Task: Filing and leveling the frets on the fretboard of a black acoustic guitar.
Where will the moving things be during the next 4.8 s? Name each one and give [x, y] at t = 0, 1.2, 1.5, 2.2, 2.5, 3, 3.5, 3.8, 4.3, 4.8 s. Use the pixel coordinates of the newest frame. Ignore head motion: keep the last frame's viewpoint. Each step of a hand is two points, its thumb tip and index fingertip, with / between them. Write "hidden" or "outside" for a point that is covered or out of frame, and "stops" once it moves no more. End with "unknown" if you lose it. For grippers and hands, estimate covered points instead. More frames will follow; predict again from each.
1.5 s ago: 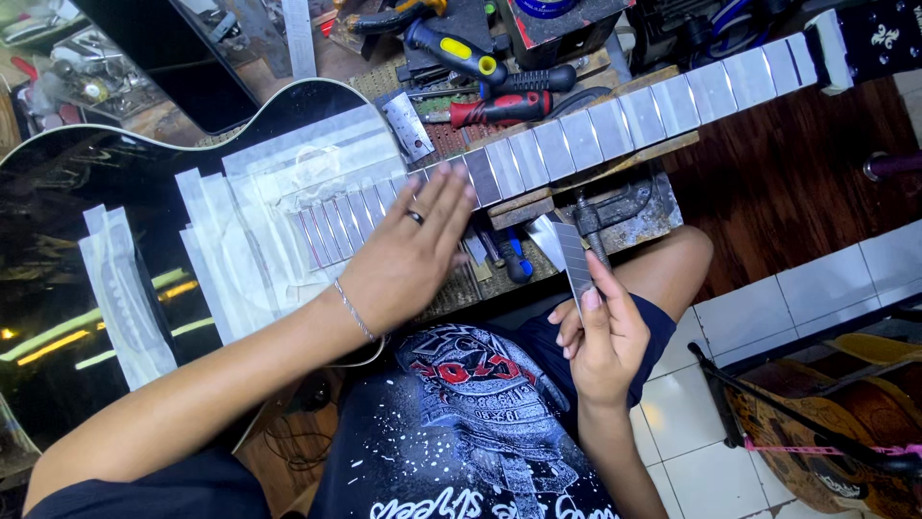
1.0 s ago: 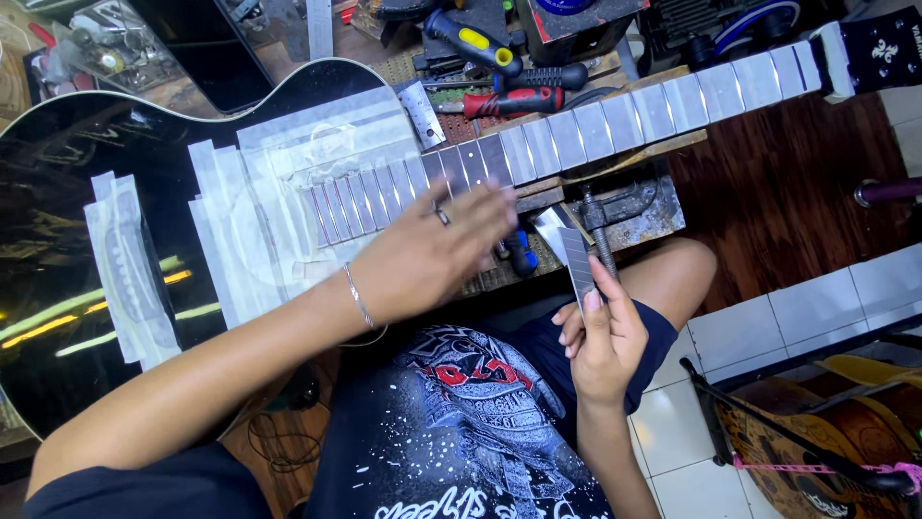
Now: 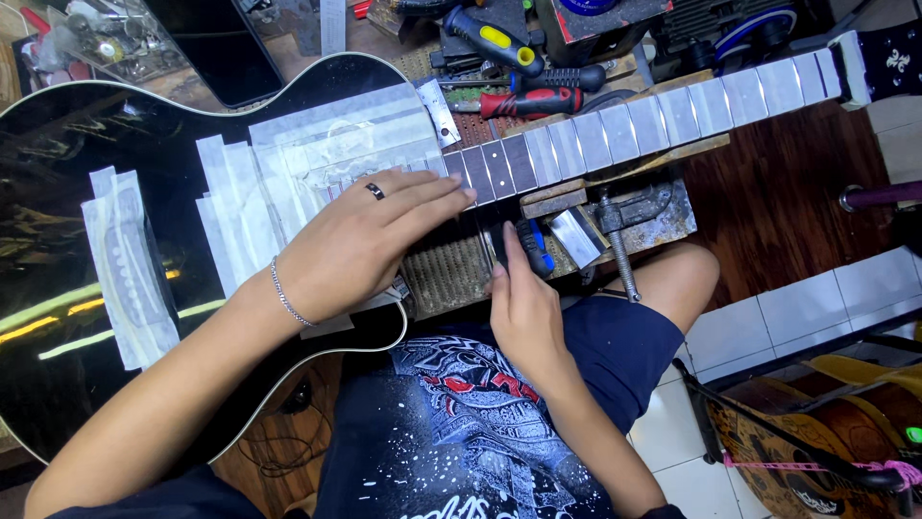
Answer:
long snap-off utility knife blade: [494, 252] [566, 266] [540, 28] outside outside [523, 11] [528, 11] [549, 26] [521, 95] [523, 159]
left hand: [431, 227]/[467, 201] [420, 224]/[418, 194] [435, 219]/[455, 176] [441, 228]/[467, 220] [443, 222]/[465, 222] [443, 225]/[465, 225] [441, 226]/[465, 220] [459, 227]/[458, 160] [451, 137]/[469, 88] [503, 142]/[504, 139]
right hand: [502, 270]/[507, 225] [591, 305]/[579, 281] [570, 40]/[563, 21] [543, 42]/[533, 25] [550, 44]/[530, 37] [562, 22]/[547, 4] [582, 21]/outside [597, 33]/outside [583, 130]/[583, 87] [563, 199]/[544, 169]

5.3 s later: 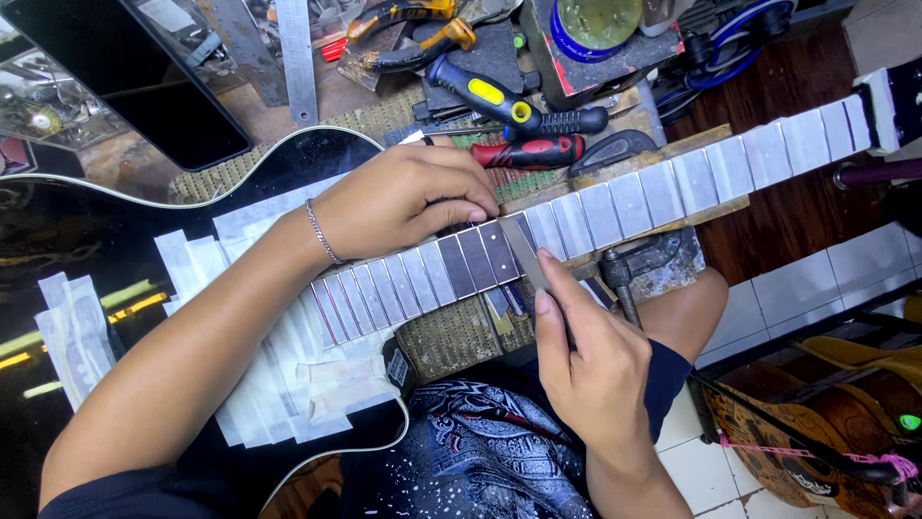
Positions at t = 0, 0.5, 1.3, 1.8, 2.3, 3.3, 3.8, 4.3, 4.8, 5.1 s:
long snap-off utility knife blade: [527, 262] [513, 261] [539, 310] [511, 265] [504, 262] [502, 248] [499, 244] stops
left hand: [483, 211]/[492, 215] [483, 216]/[490, 225] [482, 213]/[491, 224] [491, 218]/[489, 219] [489, 218]/[478, 217] [489, 206]/[469, 201] [483, 197]/[459, 197] stops
right hand: [545, 298]/[546, 258] [541, 294]/[534, 256] [571, 360]/[544, 310] [526, 303]/[525, 264] [518, 299]/[518, 260] [516, 280]/[514, 241] stops

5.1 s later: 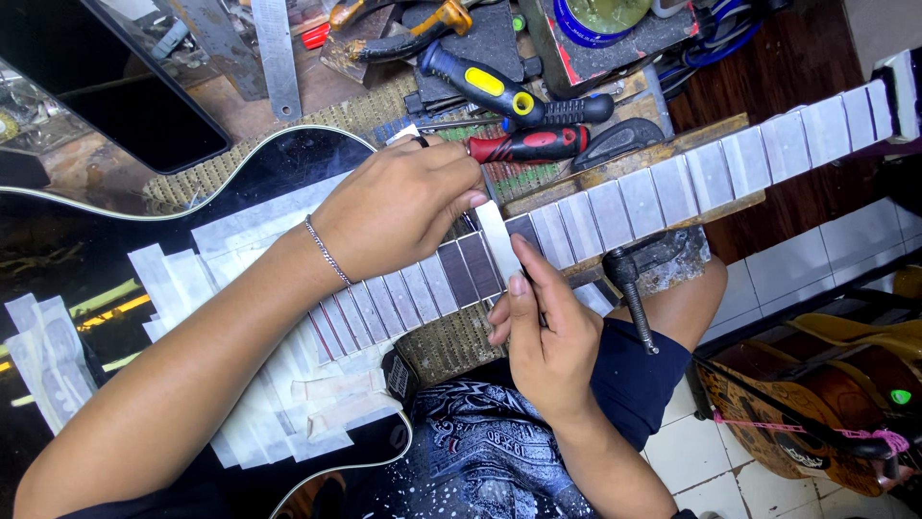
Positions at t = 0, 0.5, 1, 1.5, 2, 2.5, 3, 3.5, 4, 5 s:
long snap-off utility knife blade: [498, 245] [500, 249] [515, 262] [512, 277] [525, 307] [559, 309] [533, 311] [567, 313] [528, 263] [518, 274]
left hand: [481, 197]/[457, 200] [482, 196]/[459, 201] [488, 211]/[483, 212] [483, 217]/[488, 219] [484, 218]/[487, 214] [504, 281]/[486, 214] [480, 233]/[470, 233] [484, 236]/[492, 221] [484, 222]/[499, 221] [481, 226]/[502, 226]
right hand: [517, 283]/[516, 241] [515, 285]/[518, 243] [538, 299]/[536, 255] [541, 309]/[532, 266] [553, 372]/[535, 313] [585, 358]/[578, 311] [558, 351]/[552, 305] [589, 363]/[575, 319] [552, 297]/[539, 260] [587, 346]/[528, 282]

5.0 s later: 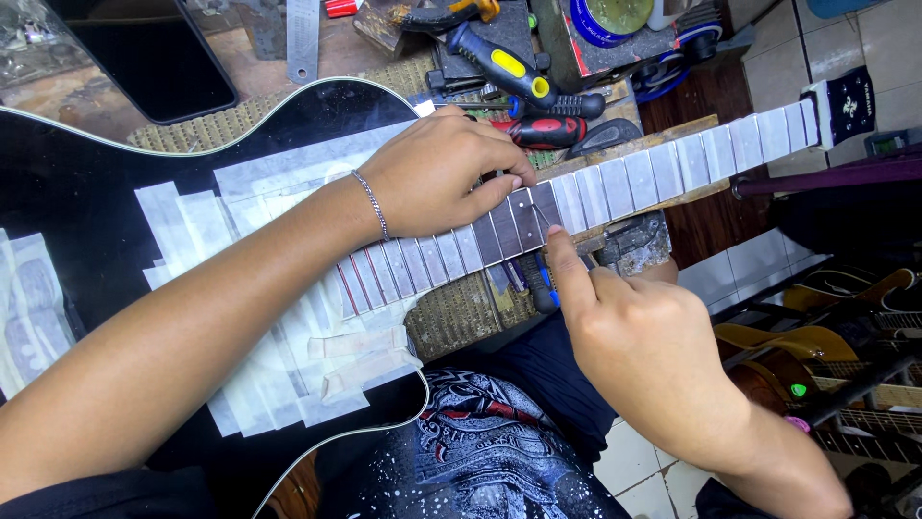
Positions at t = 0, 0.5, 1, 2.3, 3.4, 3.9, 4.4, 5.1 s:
long snap-off utility knife blade: [546, 228] [569, 296] [568, 317] [557, 210] [553, 252] [599, 237] [577, 206] [576, 201]
left hand: [514, 183]/[529, 187] [516, 182]/[525, 187] [507, 211]/[512, 198] [498, 183]/[528, 184] [494, 188]/[521, 187] [499, 196]/[530, 205] [500, 159]/[533, 176] [504, 167]/[535, 177]
right hand: [606, 292]/[557, 233] [600, 351]/[577, 305] [599, 356]/[583, 316] [596, 243]/[570, 212] [622, 313]/[576, 254] [627, 273]/[616, 240] [607, 225]/[591, 197] [604, 219]/[585, 193]

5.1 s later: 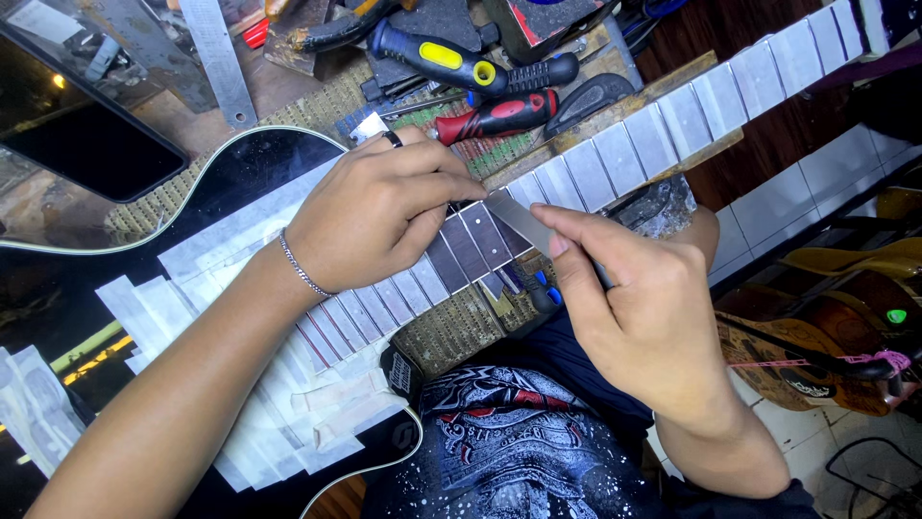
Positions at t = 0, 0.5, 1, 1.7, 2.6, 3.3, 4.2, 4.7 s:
long snap-off utility knife blade: [524, 225] [525, 223] [531, 243] [558, 268] [541, 266] [538, 266] [537, 282] [536, 288]
right hand: [559, 242]/[535, 212] [561, 239]/[536, 208] [563, 267]/[541, 225] [597, 308]/[576, 265] [584, 302]/[568, 256] [568, 301]/[558, 261] [563, 308]/[551, 270] [559, 315]/[550, 277]

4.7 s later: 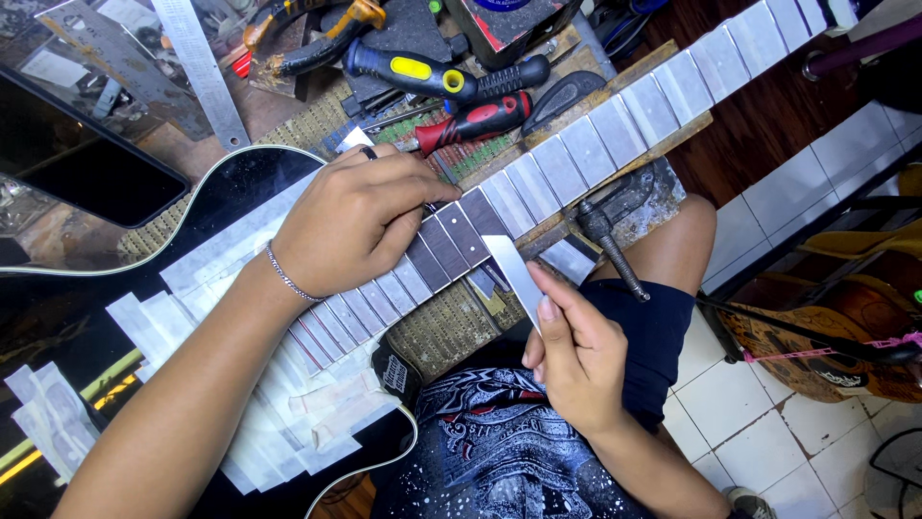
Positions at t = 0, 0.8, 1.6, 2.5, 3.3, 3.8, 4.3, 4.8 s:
long snap-off utility knife blade: [519, 281] [577, 271] [564, 312] [474, 239] [460, 238] [463, 245] stops
left hand: [413, 202]/[456, 198] [436, 221]/[460, 213] [526, 385]/[508, 363] [446, 209]/[453, 203] [442, 212]/[454, 204] [449, 212]/[451, 217] [462, 219]/[449, 216] [461, 211]/[443, 208]
right hand: [542, 307]/[532, 270] [565, 315]/[563, 281] [578, 339]/[569, 311] [484, 262]/[491, 253] [477, 271]/[482, 270] [475, 271]/[481, 277] [478, 272]/[486, 279] [482, 268]/[493, 283]

